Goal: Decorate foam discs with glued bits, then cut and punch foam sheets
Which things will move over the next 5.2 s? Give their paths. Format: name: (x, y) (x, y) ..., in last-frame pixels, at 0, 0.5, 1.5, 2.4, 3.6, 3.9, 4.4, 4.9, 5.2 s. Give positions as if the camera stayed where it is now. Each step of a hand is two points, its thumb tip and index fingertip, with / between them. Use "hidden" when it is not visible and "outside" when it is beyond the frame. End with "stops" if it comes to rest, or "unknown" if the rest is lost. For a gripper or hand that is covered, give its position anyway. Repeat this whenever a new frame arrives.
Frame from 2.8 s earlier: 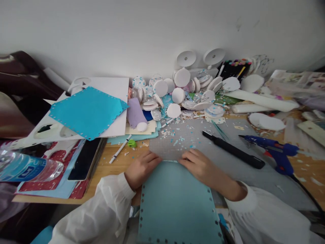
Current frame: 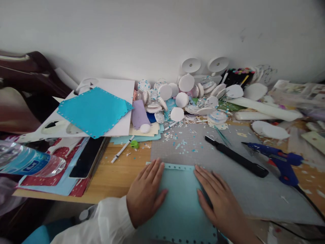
pale blue sheet with punched edges: (177, 205) (162, 197) (156, 195) (154, 193) (154, 191) stops
black utility knife: (237, 157) (237, 157) (228, 173) (227, 192) (221, 182) stops
left hand: (163, 188)/(164, 165) (156, 171)/(159, 155) (174, 194)/(183, 173) (180, 199)/(184, 169) unknown
right hand: (199, 191)/(193, 172) (193, 200)/(186, 182) (241, 185)/(227, 167) (249, 202)/(215, 187) (237, 191)/(211, 179) (237, 191)/(211, 179) (235, 191)/(209, 179) stops

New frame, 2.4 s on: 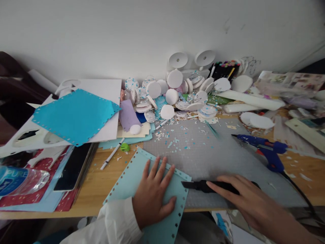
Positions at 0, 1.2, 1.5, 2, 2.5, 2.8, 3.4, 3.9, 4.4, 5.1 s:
black utility knife: (219, 187) (213, 177) (213, 177) (212, 178) (215, 177) (213, 176) (210, 176) (211, 176) (237, 188) (232, 182)
right hand: (240, 195)/(208, 184) (229, 185)/(204, 176) (229, 185)/(204, 176) (227, 186)/(202, 176) (227, 183)/(204, 175) (226, 183)/(203, 175) (223, 183)/(201, 174) (222, 182)/(200, 175) (237, 192)/(225, 170) (241, 192)/(226, 174)

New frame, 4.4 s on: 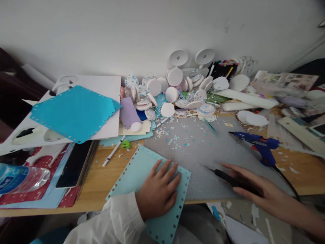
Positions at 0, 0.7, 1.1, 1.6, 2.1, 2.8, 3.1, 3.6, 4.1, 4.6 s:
pale blue sheet with punched edges: (149, 191) (150, 191) (151, 193) (153, 193) (152, 194) (154, 196) (153, 194) (152, 200) stops
black utility knife: (234, 181) (230, 175) (214, 186) (208, 179) (202, 177) (189, 170) (181, 162) (188, 175) (178, 162) (178, 146)
left hand: (176, 194)/(182, 176) (174, 189)/(183, 164) (170, 186)/(180, 164) (173, 186)/(167, 157) (174, 187)/(168, 157) (168, 192)/(160, 156) (166, 189)/(156, 153) (161, 197)/(160, 159) unknown
right hand: (234, 185)/(223, 165) (238, 185)/(224, 169) (223, 193)/(208, 182) (217, 188)/(202, 177) (211, 184)/(197, 173) (201, 177)/(189, 167) (193, 168)/(180, 161) (200, 186)/(188, 175) (188, 168)/(175, 159) (186, 153)/(179, 142)

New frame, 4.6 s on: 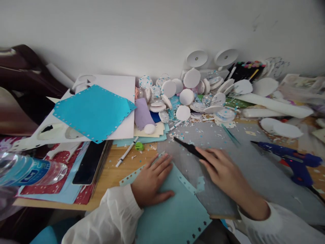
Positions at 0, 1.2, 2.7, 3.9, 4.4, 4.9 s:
small green craft punch: (139, 146) (139, 146) (139, 146) (139, 146) (138, 147) (184, 135)
pale blue sheet with punched edges: (167, 207) (161, 202) (197, 210) hidden (156, 233) (166, 232)
black utility knife: (199, 153) (254, 171) (254, 171) (213, 135) (218, 139) (218, 139)
narrow pale blue punched strip: (182, 179) (182, 179) (182, 179) (182, 179) (119, 205) (151, 174)
left hand: (174, 197)/(175, 168) (203, 194)/(200, 222) (155, 215)/(157, 199) unknown
right hand: (203, 161)/(196, 148) (200, 216)/(205, 242) (241, 191)/(243, 204) (222, 133)/(215, 130) (136, 154)/(134, 148) (185, 142)/(184, 131)

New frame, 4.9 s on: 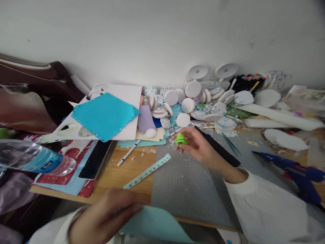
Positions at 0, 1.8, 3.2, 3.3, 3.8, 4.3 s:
small green craft punch: (181, 140) (199, 155) (187, 153) stops
pale blue sheet with punched edges: (155, 225) hidden (178, 190) (178, 192) (182, 196) (182, 198)
right hand: (180, 145)/(180, 135) (199, 164)/(196, 150) (184, 161)/(183, 149) (183, 163)/(182, 151) (184, 161)/(182, 153) (184, 160)/(185, 157)

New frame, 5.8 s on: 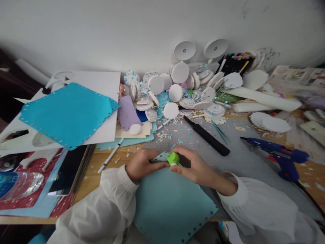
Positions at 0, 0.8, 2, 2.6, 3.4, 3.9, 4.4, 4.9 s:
pale blue sheet with punched edges: (172, 202) (170, 203) (171, 201) (168, 199) (168, 200) (166, 197) (168, 204) (171, 205)
left hand: (169, 164)/(158, 166) (176, 181)/(167, 164) (174, 180)/(174, 159) (164, 163)/(160, 164) (167, 169)/(168, 158) (161, 159)/(161, 158) (181, 174)/(172, 159) (170, 167)/(165, 161)
right hand: (169, 166)/(171, 159) (169, 168)/(169, 164) (170, 168)/(170, 163) (172, 168)/(173, 159) (170, 169)/(171, 161) (173, 166)/(174, 159) (174, 167)/(176, 163) (173, 168)/(174, 161)

